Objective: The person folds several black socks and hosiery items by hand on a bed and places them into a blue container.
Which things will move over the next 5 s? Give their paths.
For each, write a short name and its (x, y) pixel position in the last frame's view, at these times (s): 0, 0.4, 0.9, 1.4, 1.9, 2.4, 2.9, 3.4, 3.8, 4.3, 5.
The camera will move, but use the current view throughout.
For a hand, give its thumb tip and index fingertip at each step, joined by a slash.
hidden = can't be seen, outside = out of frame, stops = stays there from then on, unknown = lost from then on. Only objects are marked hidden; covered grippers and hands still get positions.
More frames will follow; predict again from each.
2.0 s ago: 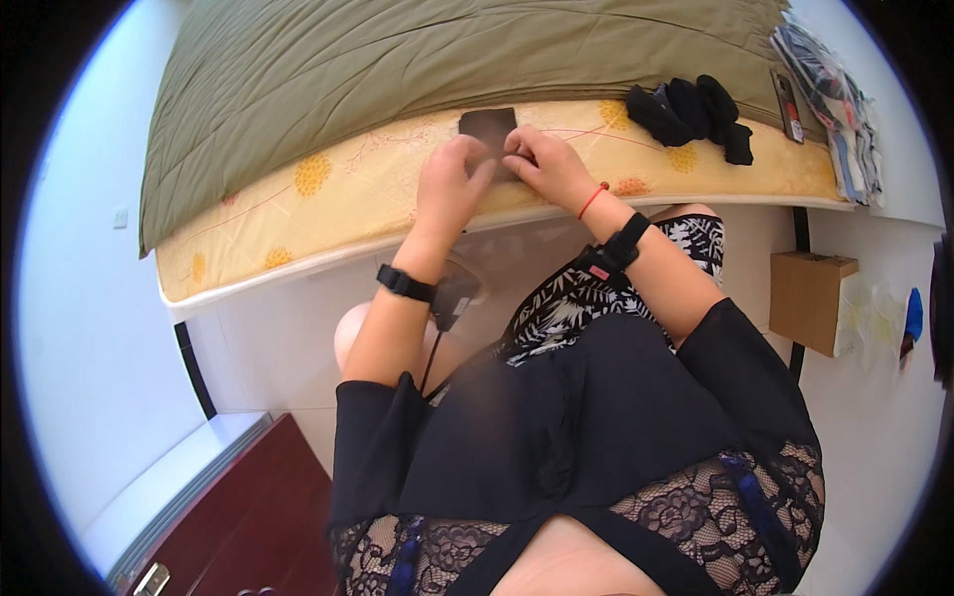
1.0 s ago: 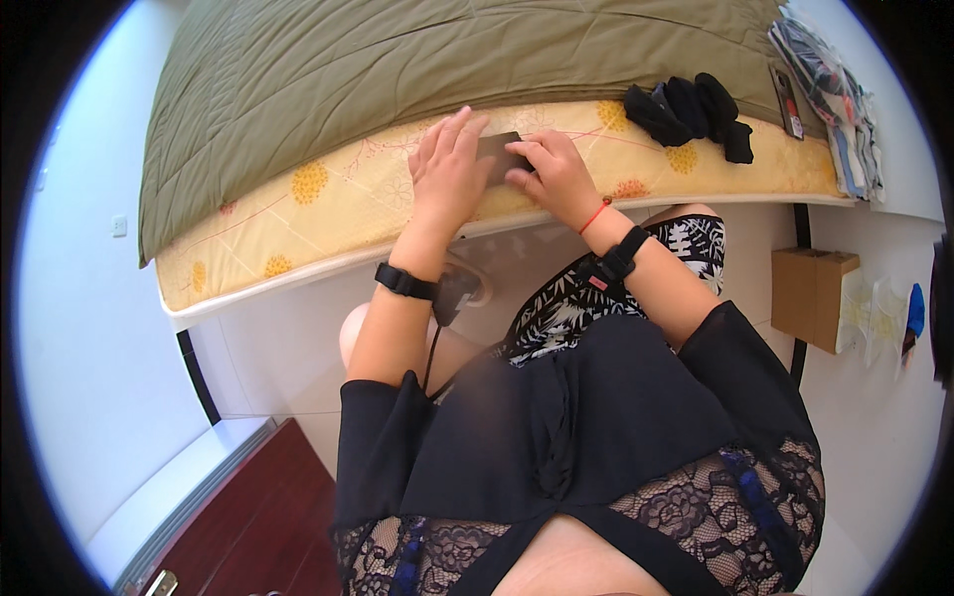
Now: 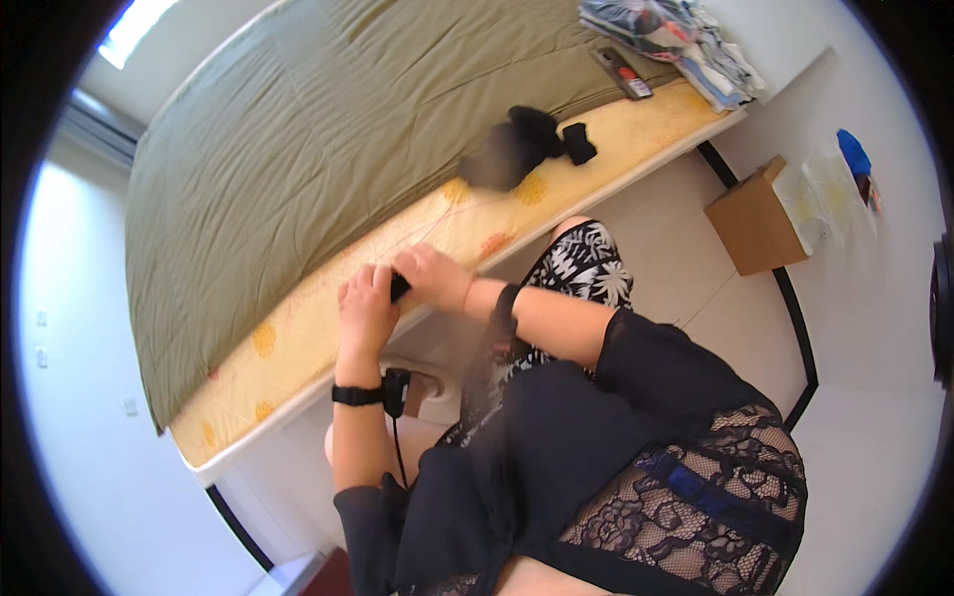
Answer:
folded black sock: (396, 285) (429, 296) (476, 290) (440, 224) (414, 226) (524, 91) outside outside (743, 9) (702, 40) (603, 118)
pile of black socks: (510, 149) (510, 149) (510, 149) (510, 149) (510, 149) (510, 149) (510, 149) (510, 149) (510, 149) (510, 149) (512, 183)
left hand: (390, 296)/(390, 277) (415, 315)/(418, 294) (458, 303)/(453, 283) (435, 258)/(415, 240) (417, 273)/(392, 257) (484, 165)/(455, 130) (605, 6)/outside outside (740, 14)/(735, 18) (689, 66)/(675, 52) (506, 162)/(448, 201)
right hand: (398, 287)/(397, 275) (431, 302)/(429, 285) (480, 292)/(478, 276) (454, 248)/(449, 225) (434, 269)/(433, 243) (529, 136)/(528, 110) (654, 23)/(655, 9) outside (744, 43)/(738, 39) (702, 56)/(675, 50) (612, 131)/(610, 132)

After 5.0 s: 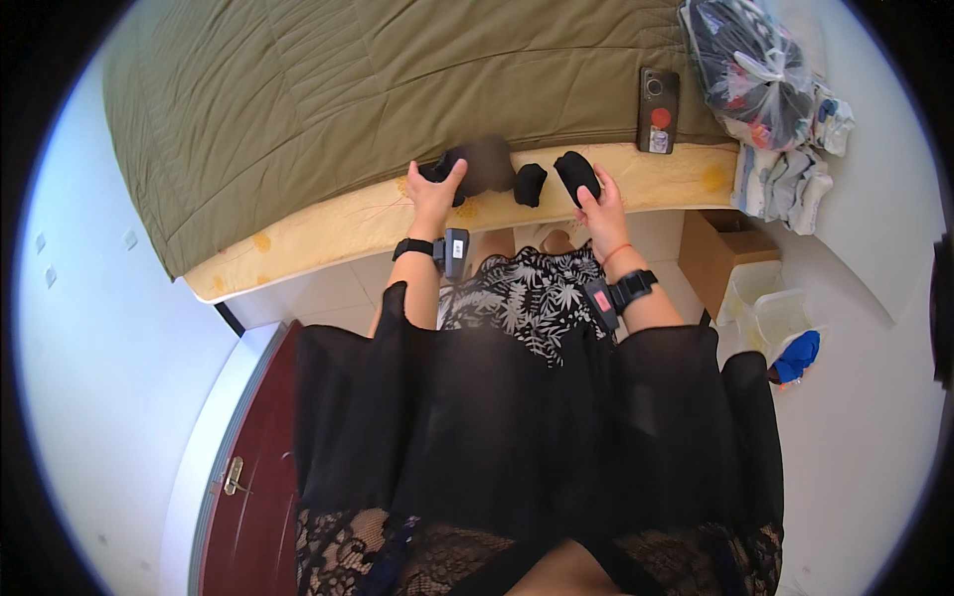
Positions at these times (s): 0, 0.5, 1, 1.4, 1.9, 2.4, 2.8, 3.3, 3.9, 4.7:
folded black sock: (577, 176) (528, 162) (649, 188) (720, 166) (714, 166) (715, 168) hidden hidden hidden hidden
pile of black socks: (474, 167) (502, 167) (622, 190) (702, 166) (702, 163) (728, 175) stops
blue and brown cloths: (794, 358) (794, 358) (794, 358) (794, 358) (794, 358) (794, 358) (814, 336) (795, 323) (678, 494) (515, 536)
left hand: (468, 163)/(414, 160) (507, 170)/(483, 157) (631, 195)/(629, 179) (700, 174)/(678, 148) (689, 183)/(668, 152) (687, 189)/(674, 168) (774, 247)/(766, 233) (757, 335)/(752, 321) (671, 458)/(665, 445) (511, 520)/(499, 513)
right hand: (579, 188)/(592, 169) (502, 174)/(529, 148) (626, 191)/(637, 172) (704, 179)/(728, 158) (706, 209)/(725, 180) (723, 238)/(722, 224) (786, 318)/(807, 317) (784, 321)/(797, 307) (681, 471)/(673, 452) (499, 517)/(489, 507)

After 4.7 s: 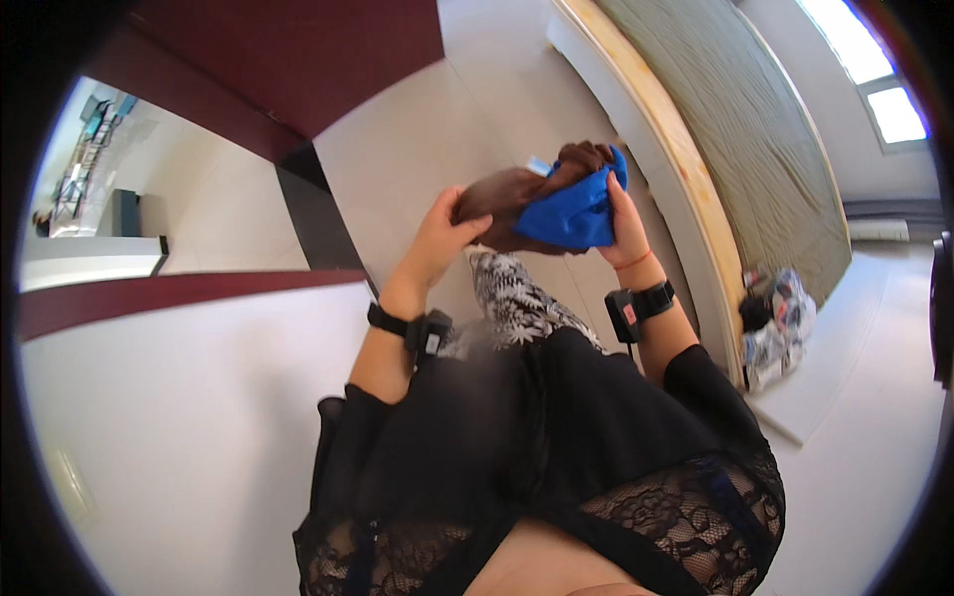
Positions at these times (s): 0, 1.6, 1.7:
blue and brown cloths: (546, 206) (303, 64) (292, 80)
left hand: (483, 215)/(481, 193) (335, 69)/(361, 56) (328, 82)/(352, 70)
right hand: (604, 172)/(579, 162) (326, 81)/(361, 80) (313, 90)/(348, 86)

